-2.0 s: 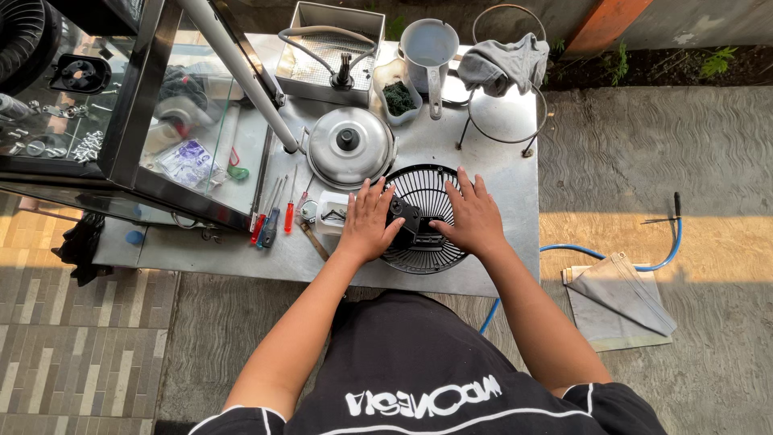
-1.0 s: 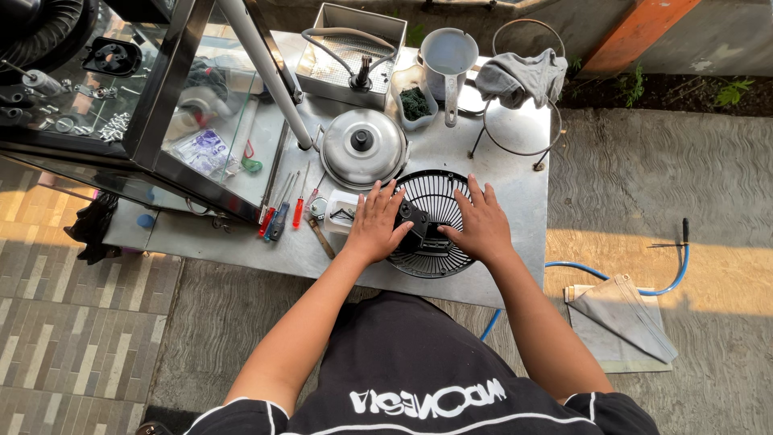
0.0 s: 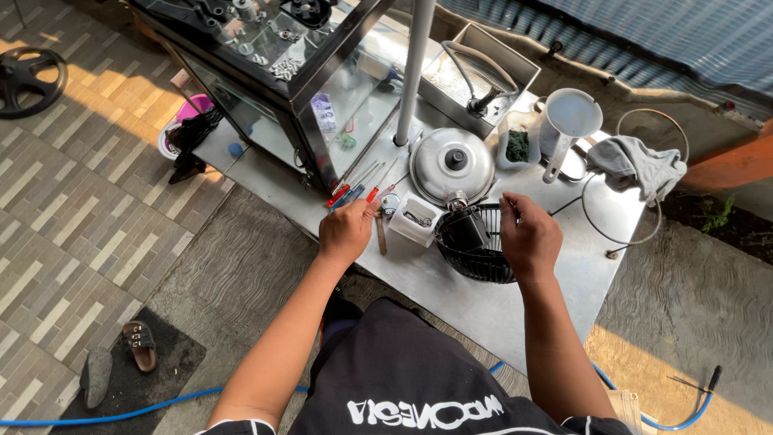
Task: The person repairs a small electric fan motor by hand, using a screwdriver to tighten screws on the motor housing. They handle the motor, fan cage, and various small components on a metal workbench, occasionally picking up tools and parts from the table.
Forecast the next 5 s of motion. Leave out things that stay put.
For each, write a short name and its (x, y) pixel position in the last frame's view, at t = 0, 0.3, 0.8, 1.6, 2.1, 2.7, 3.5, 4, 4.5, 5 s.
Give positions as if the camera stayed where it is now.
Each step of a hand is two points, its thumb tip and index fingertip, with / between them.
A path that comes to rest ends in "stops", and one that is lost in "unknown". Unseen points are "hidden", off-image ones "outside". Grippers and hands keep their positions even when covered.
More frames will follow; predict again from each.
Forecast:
silver rotor with shaft: (245, 7) (245, 7) (245, 7) (244, 13) (244, 16) (238, 24) (404, 171) (487, 220) (559, 257) (552, 310)
metal motor bearing bracket: hidden hidden hidden hidden hidden (262, 48) (408, 173) (477, 215) (506, 232) (524, 252)
left hand: (376, 204)/(368, 214) (336, 207)/(335, 194) (259, 126)/(255, 119) (222, 25)/(225, 15) (237, 32)/(239, 19) (258, 53)/(252, 27) (391, 181)/(404, 162) (468, 228)/(475, 219) (501, 241)/(508, 232) (519, 260)/(526, 250)
right hand: (503, 200)/(507, 197) (458, 180)/(462, 189) (380, 127)/(382, 116) (269, 48)/(271, 7) (276, 45)/(284, 31) (298, 64)/(303, 47) (425, 198)/(439, 178) (486, 236)/(496, 219) (552, 268)/(564, 257) (536, 308)/(547, 306)

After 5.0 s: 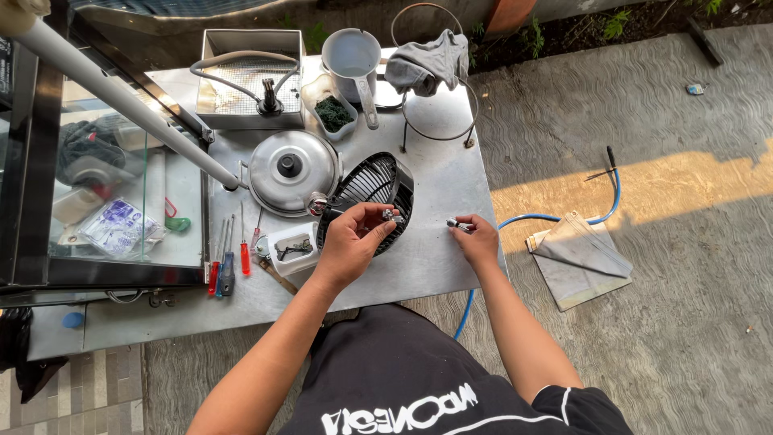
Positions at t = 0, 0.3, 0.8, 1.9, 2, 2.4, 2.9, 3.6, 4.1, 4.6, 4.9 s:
black fan cage with motor housing: (372, 199) (372, 199) (372, 199) (367, 217) (369, 217) (373, 214) (375, 213) (368, 218) (349, 218) stops
metal motor bearing bracket: (391, 216) (385, 217) (355, 225) (331, 246) (331, 244) (326, 241) (321, 243) (304, 232) (264, 242) (238, 236) (235, 231)
left hand: (392, 226)/(392, 212) (385, 226)/(384, 213) (356, 230)/(356, 219) (328, 246)/(333, 232) (326, 247)/(332, 232) (327, 248)/(325, 229) (321, 249)/(318, 233) (304, 238)/(306, 230) (265, 246)/(269, 238) (238, 242)/(240, 235) (234, 236)/(239, 229)
right hand: (452, 230)/(458, 222) (452, 232)/(458, 225) (429, 215)/(439, 198) (404, 190)/(412, 189) (406, 188)/(414, 189) (410, 186)/(424, 179) (417, 181)/(419, 180) (417, 191)/(430, 164) (381, 173)/(372, 162) (299, 214)/(311, 195) (305, 210)/(317, 192)

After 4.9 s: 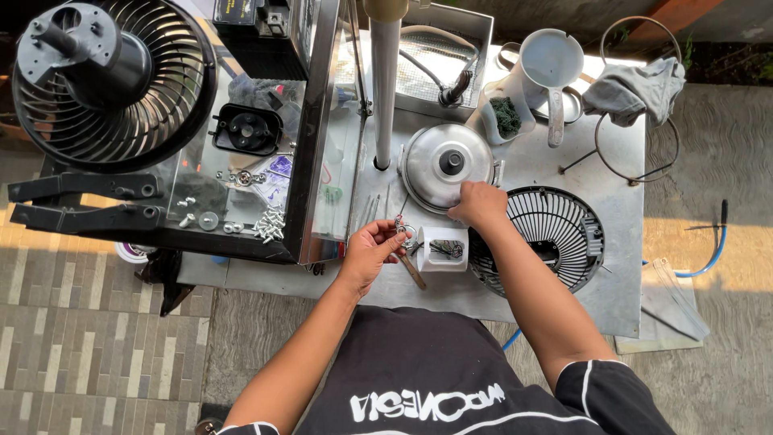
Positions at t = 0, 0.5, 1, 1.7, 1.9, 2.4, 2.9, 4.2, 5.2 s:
black fan cage with motor housing: (539, 240) (539, 240) (539, 240) (564, 274) (565, 271) (557, 275) (563, 279) (597, 279) (582, 277)
motor stator with red windings: (487, 211) (493, 209) (523, 236) (543, 259) (546, 260) (522, 267) hidden (578, 262) (587, 266)
metal motor bearing bracket: (401, 227) (421, 231) (447, 237) (462, 245) (471, 248) (487, 245) (502, 253) hidden hidden
left hand: (402, 234)/(403, 226) (422, 233)/(420, 225) (448, 243)/(446, 233) (464, 252)/(462, 243) (473, 254)/(471, 245) (489, 247)/(490, 244) (507, 258)/(501, 251) (563, 271)/(570, 243) (566, 284)/(558, 253)
right hand: (452, 214)/(465, 197) (491, 211)/(512, 206) (512, 244)/(533, 230) (531, 268)/(550, 248) (535, 273)/(552, 248) (527, 281)/(535, 258) (534, 282)/(542, 258) (629, 240)/(633, 231) (565, 292)/(570, 243)

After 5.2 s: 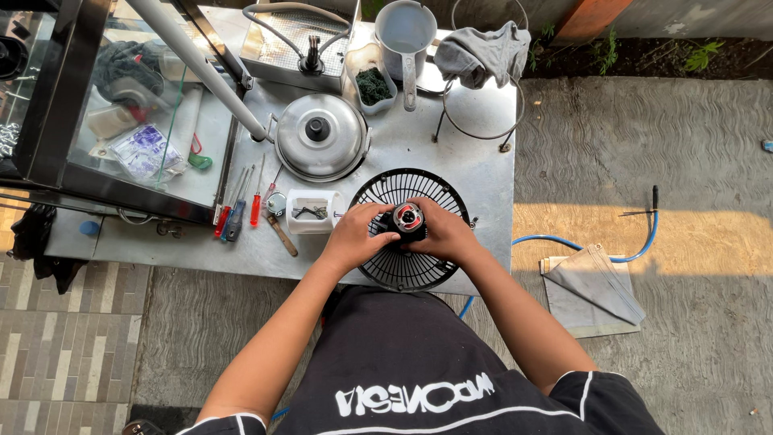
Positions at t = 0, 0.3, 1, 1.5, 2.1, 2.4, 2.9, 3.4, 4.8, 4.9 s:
metal motor bearing bracket: outside outside outside outside outside outside outside (14, 109) (389, 212) (389, 215)
left hand: (396, 237)/(389, 208) (394, 239)/(392, 210) (390, 234)/(383, 201) (375, 232)/(367, 198) (176, 194)/(164, 191) outside (7, 119)/(5, 119) (16, 128)/outside (384, 224)/(386, 209) (383, 227)/(384, 215)
right hand: (405, 249)/(411, 202) (406, 253)/(412, 195) (401, 246)/(405, 188) (387, 241)/(387, 182) (255, 183)/(242, 149) (135, 135)/(108, 110) (64, 128)/(41, 121) (115, 117)/(86, 100) (418, 202)/(410, 211) (415, 203)/(404, 211)

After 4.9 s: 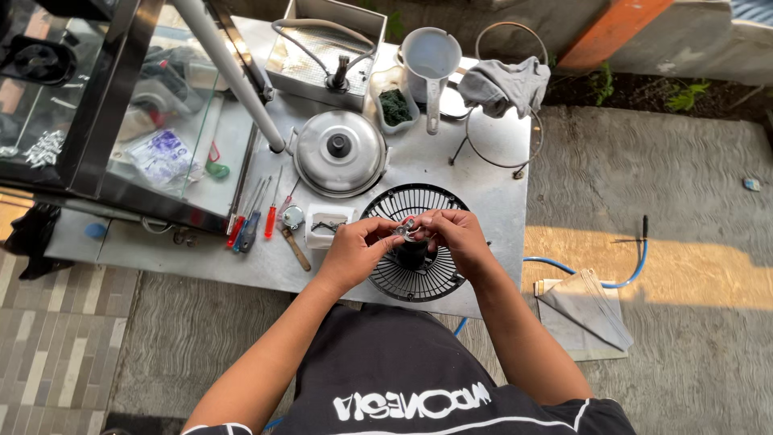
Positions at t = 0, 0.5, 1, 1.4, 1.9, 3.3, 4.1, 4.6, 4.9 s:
metal motor bearing bracket: (406, 228) (319, 226) (227, 254) (220, 243) (259, 230) (252, 222) (249, 224) (254, 231) (255, 237)
flat wooden-handled brush: (296, 251) (299, 240) (302, 230) (287, 240) (282, 233) stops
left hand: (400, 240)/(399, 228) (319, 234)/(325, 224) (223, 255)/(236, 246) (215, 241)/(233, 236) (256, 235)/(267, 229) (251, 228)/(262, 217) (248, 227)/(261, 218) (251, 233)/(263, 225) (253, 237)/(263, 230)
right hand: (429, 217)/(418, 224) (361, 221)/(356, 219) (307, 247)/(320, 248) (296, 245)/(304, 244) (282, 238)/(285, 231) stops

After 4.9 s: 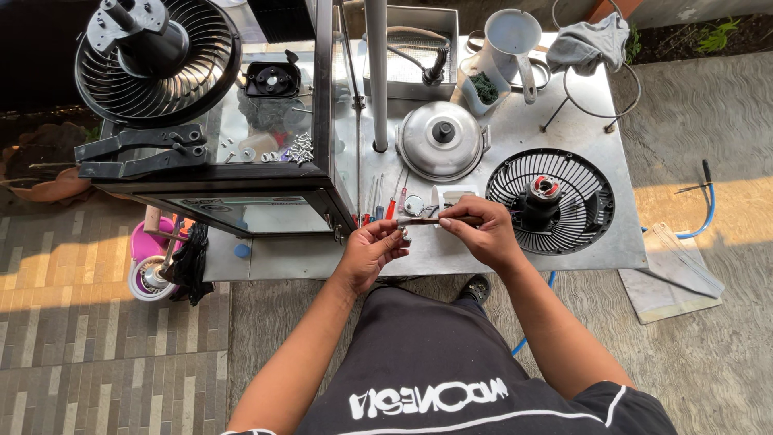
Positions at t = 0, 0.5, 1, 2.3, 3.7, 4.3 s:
black fan cage with motor housing: (550, 202) (550, 202) (550, 202) (550, 202) (569, 204) (572, 205)
motor stator with red windings: (545, 187) (545, 187) (545, 187) (545, 187) (562, 186) (581, 190)
metal motor bearing bracket: (402, 231) (396, 227) (399, 231) (383, 232) (523, 206) (561, 195)
left hand: (397, 232)/(402, 225) (393, 231)/(399, 223) (403, 239)/(399, 228) (391, 238)/(384, 231) (524, 211)/(524, 204) (562, 200)/(554, 192)
right hand: (445, 219)/(443, 215) (440, 231)/(439, 229) (439, 230)/(438, 226) (443, 229)/(442, 217) (554, 201)/(555, 181) (588, 196)/(566, 184)

